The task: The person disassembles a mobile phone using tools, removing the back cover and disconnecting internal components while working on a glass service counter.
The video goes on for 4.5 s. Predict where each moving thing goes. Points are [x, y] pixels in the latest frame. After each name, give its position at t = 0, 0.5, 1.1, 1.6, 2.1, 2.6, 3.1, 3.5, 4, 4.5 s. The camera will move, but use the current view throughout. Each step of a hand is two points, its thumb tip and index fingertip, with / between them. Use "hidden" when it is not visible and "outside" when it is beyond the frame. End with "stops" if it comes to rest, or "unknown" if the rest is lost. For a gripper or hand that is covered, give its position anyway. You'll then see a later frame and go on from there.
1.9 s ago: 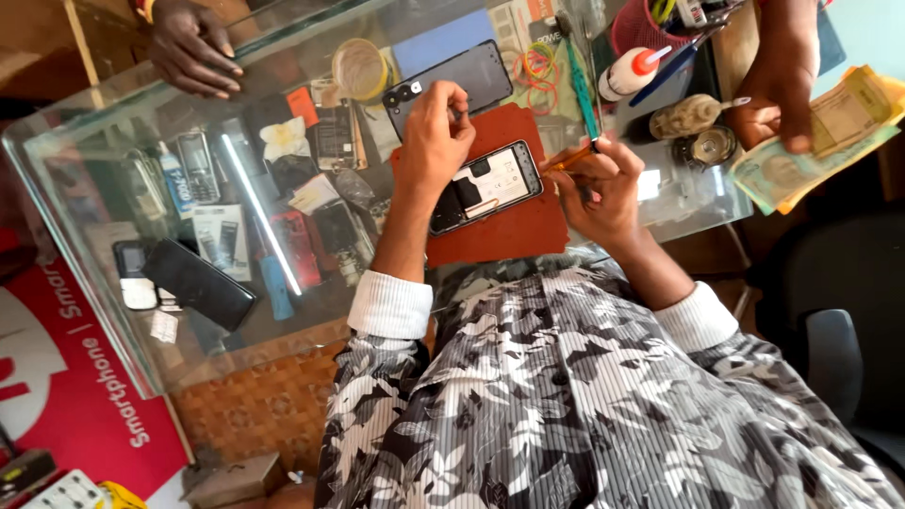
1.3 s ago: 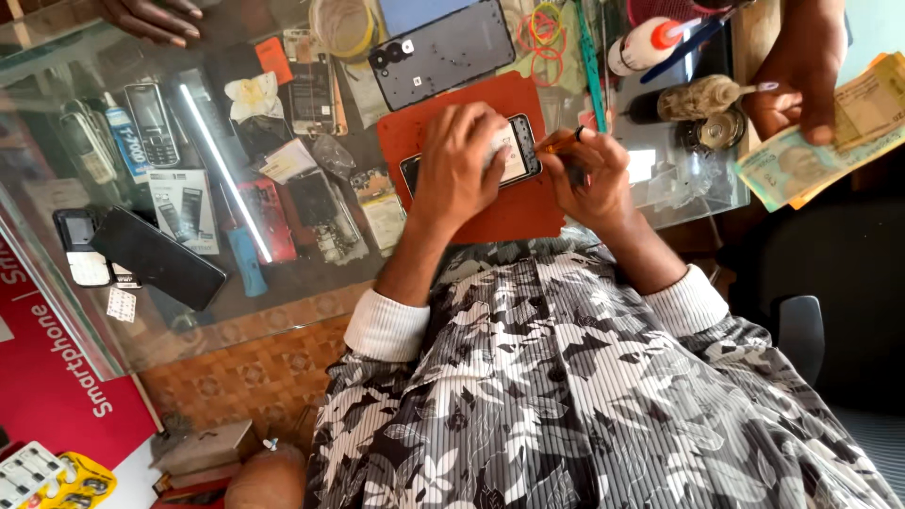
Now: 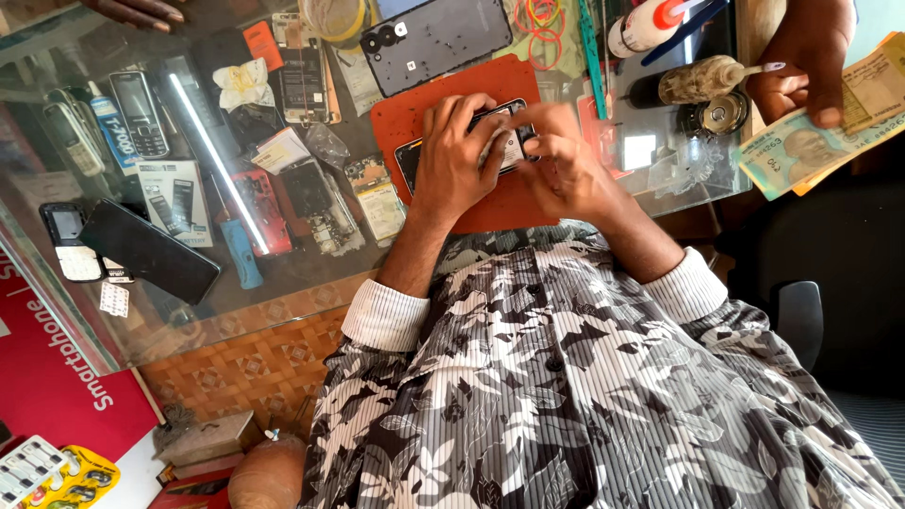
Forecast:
orange precision screwdriver: [543, 153] [523, 181] [501, 211] [506, 236] [537, 182] [574, 117] [548, 139] [537, 138] [547, 139] [566, 126]
opened smartphone with exposed battery: [467, 146] [464, 144] [465, 145] [469, 154] [466, 166] [479, 149] [477, 156] [474, 160] [479, 158] [481, 148]
left hand: [501, 137]/[501, 117] [501, 136]/[499, 117] [508, 139]/[502, 124] [519, 140]/[515, 140] [516, 153]/[507, 141] [543, 172]/[522, 116] [536, 172]/[522, 127] stops
right hand: [530, 142]/[538, 132] [531, 143]/[541, 127] [535, 157]/[532, 138] [524, 236]/[505, 221] [558, 188]/[554, 177] [560, 137]/[609, 105] [539, 149]/[559, 121] [532, 156]/[560, 128] [537, 154]/[563, 129] [553, 144]/[589, 121]

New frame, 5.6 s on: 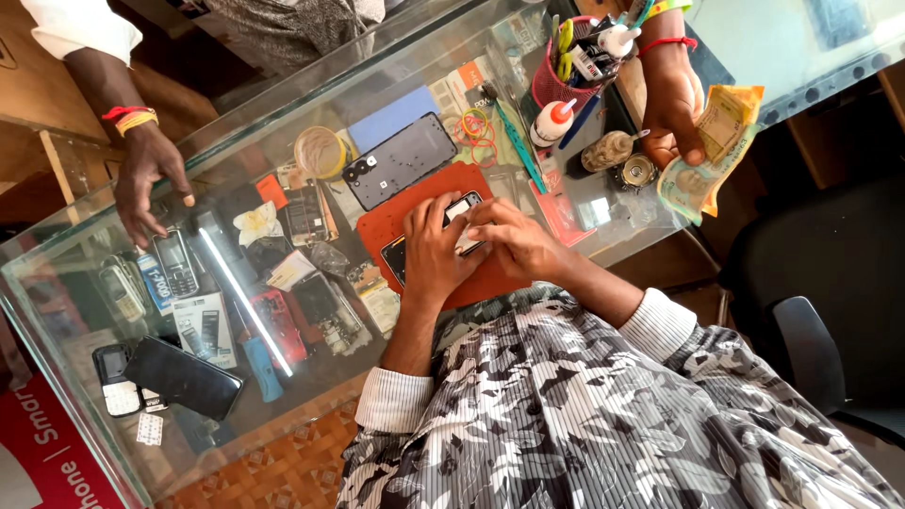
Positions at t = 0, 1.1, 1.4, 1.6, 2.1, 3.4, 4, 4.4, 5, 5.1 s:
orange precision screwdriver: hidden [509, 197] [519, 181] [523, 180] [508, 182] [506, 204] hidden hidden [487, 199] [485, 203]
left hand: [488, 243]/[473, 209] [478, 227]/[473, 216] [478, 215]/[471, 210] [454, 186]/[446, 181] [430, 179]/[430, 168] [460, 207]/[458, 196] [475, 204]/[461, 196] [475, 200]/[459, 199] [480, 196]/[460, 198] [481, 195]/[461, 197]
right hand: [489, 235]/[476, 228] [510, 204]/[523, 175] [515, 193]/[535, 157] [515, 194]/[540, 152] [503, 197]/[526, 168] [484, 199]/[488, 185] [485, 215]/[481, 214] [483, 213]/[481, 210] [482, 203]/[483, 188] [486, 205]/[484, 197]

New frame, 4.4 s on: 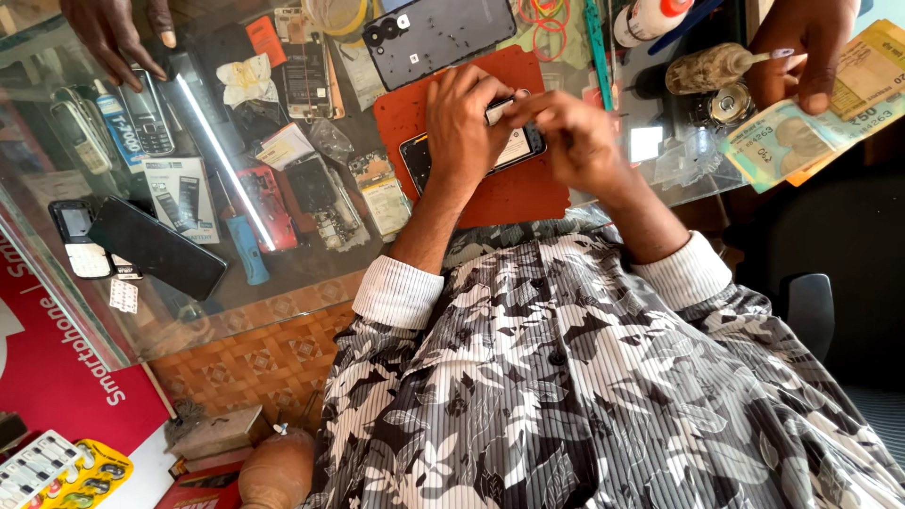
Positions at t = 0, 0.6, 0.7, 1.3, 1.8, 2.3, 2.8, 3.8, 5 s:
orange precision screwdriver: hidden [543, 102] [540, 107] [551, 95] [551, 100] [585, 83] [579, 94] [534, 127] [574, 109]
opened smartphone with exposed battery: [471, 141] [472, 139] [475, 140] [479, 141] [476, 140] [469, 151] [477, 144] [477, 144] [492, 129]
left hand: [520, 103]/[503, 99] [529, 98]/[505, 97] [531, 97]/[506, 97] [530, 100]/[508, 98] [531, 102]/[509, 99] [524, 121]/[516, 115] [502, 74]/[492, 69] [440, 64]/[439, 47] [543, 150]/[522, 102]
right hand: [533, 120]/[540, 114] [532, 108]/[545, 86] [538, 111]/[545, 98] [539, 106]/[556, 79] [546, 105]/[573, 75] [572, 96]/[612, 60] [565, 109]/[613, 70] [518, 134]/[522, 132] [559, 108]/[573, 80]

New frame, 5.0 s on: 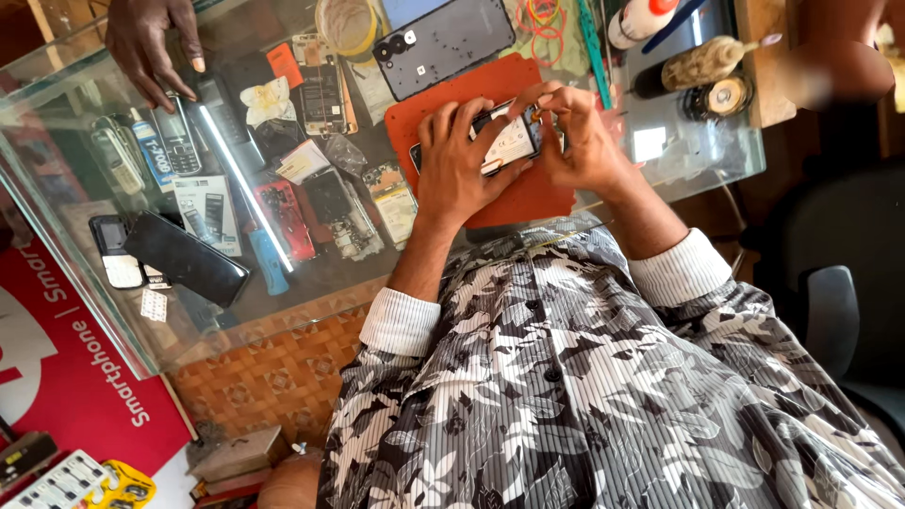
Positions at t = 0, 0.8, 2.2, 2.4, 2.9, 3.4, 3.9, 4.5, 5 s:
orange precision screwdriver: [553, 124] [554, 119] [596, 102] [596, 106] [598, 99] hidden hidden hidden hidden
opened smartphone with exposed battery: [477, 146] [483, 149] [514, 162] [514, 162] [514, 162] [506, 148] stops
left hand: [529, 163]/[506, 119] [530, 149]/[516, 123] [492, 100]/[494, 81] [513, 79]/[487, 44] [505, 57]/[490, 23] [523, 123]/[526, 101] [532, 130]/[532, 104] stops
right hand: [541, 124]/[548, 98] [546, 119]/[562, 90] [577, 122]/[627, 84] [580, 123]/[627, 85] [580, 117]/[628, 81] [556, 115]/[574, 105] [568, 109]/[578, 91] [566, 111]/[571, 90] [562, 96]/[586, 61]

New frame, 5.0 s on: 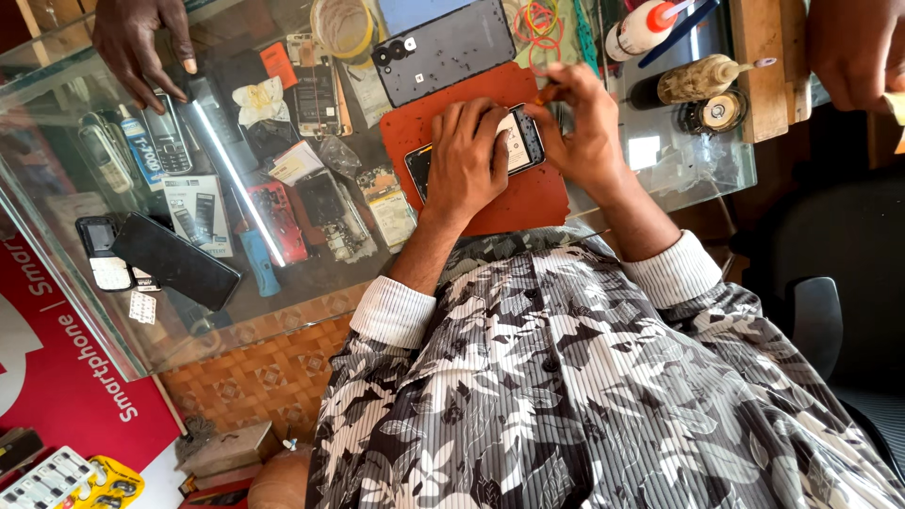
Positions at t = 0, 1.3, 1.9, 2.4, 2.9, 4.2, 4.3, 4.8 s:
orange precision screwdriver: hidden [568, 123] [543, 116] [526, 125] [525, 150] [543, 128] [545, 123] [557, 97]
opened smartphone with exposed battery: [474, 153] [464, 178] [474, 169] [468, 162] [471, 168] [478, 160] stops
left hand: [503, 135]/[502, 112] [505, 130]/[499, 122] [450, 90]/[449, 72] [479, 134]/[484, 119] [485, 140]/[487, 129] [515, 149]/[508, 126] [518, 148]/[511, 125] [519, 138]/[514, 127]
right hand: [531, 105]/[550, 70] [558, 139]/[595, 92] [533, 133]/[570, 99] [523, 133]/[536, 119] [518, 148]/[510, 132] [524, 122]/[535, 91] [533, 126]/[535, 99] [552, 114]/[576, 77]

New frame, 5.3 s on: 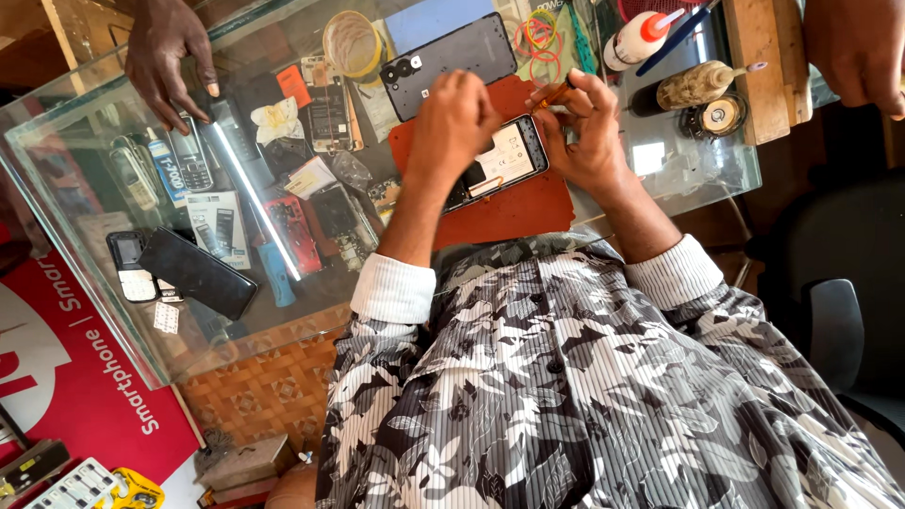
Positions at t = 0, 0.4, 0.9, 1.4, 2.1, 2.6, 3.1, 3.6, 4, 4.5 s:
orange precision screwdriver: [554, 96] [546, 131] [551, 124] [544, 106] [540, 93] [539, 102] [537, 111] [585, 88] [599, 117] [603, 104]
left hand: [487, 111]/[478, 102] [446, 80]/[442, 69] [514, 158]/[485, 121] [524, 174]/[507, 120] [526, 173]/[507, 120] [526, 146]/[504, 117] [522, 145]/[506, 118] [519, 119]/[509, 110] [498, 97]/[486, 91] [401, 95]/[399, 83]
right hand: [543, 113]/[578, 72] [534, 124]/[537, 109] [529, 118]/[535, 106] [523, 104]/[530, 81] [517, 102]/[532, 67] [524, 112]/[501, 89] [527, 111]/[523, 82] [568, 104]/[588, 58] [578, 130]/[608, 89] [585, 117]/[632, 79]

